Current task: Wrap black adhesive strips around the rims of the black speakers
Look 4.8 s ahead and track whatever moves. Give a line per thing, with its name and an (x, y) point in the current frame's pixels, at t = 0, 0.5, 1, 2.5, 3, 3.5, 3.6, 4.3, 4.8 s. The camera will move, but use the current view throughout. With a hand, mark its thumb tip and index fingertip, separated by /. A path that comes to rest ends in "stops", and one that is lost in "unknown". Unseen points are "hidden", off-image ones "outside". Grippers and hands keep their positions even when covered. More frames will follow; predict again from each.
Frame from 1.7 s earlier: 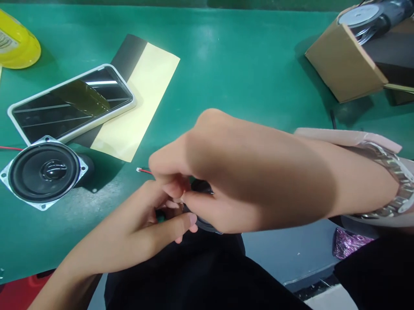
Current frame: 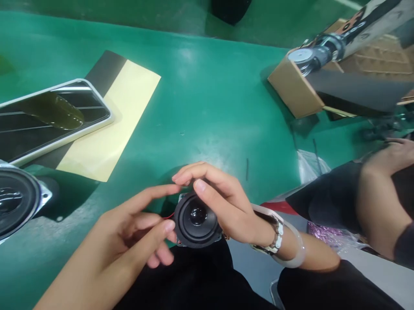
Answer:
black round speaker with red wire: (198, 219) (195, 223) (209, 194) stops
black round speaker with silver frame: (10, 201) (10, 201) (10, 201) (1, 215) (16, 210) (27, 255) stops
smartphone in white case: (49, 121) (49, 121) (59, 118) outside stops
black adhesive strip: hidden hidden hidden (37, 95) outside hidden hidden hidden hidden
left hand: (179, 218)/(176, 194) (176, 218)/(178, 225) (44, 144)/(6, 59) outside outside/(32, 144) (28, 274)/outside outside unknown
right hand: (194, 183)/(175, 184) (191, 186)/(175, 194) (182, 134)/(179, 124) (24, 174)/(39, 171) unknown

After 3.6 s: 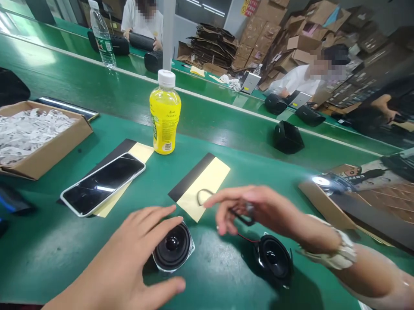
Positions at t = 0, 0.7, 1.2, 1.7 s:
black adhesive strip: (221, 202) (182, 214) (216, 199) (216, 182)
left hand: (173, 256)/(182, 221) (159, 224)/(161, 228) (164, 222)/(163, 229) (164, 226)/(162, 234)
right hand: (241, 189)/(209, 207) (174, 234)/(159, 254) (245, 158)/(227, 168) (257, 156)/(238, 163)

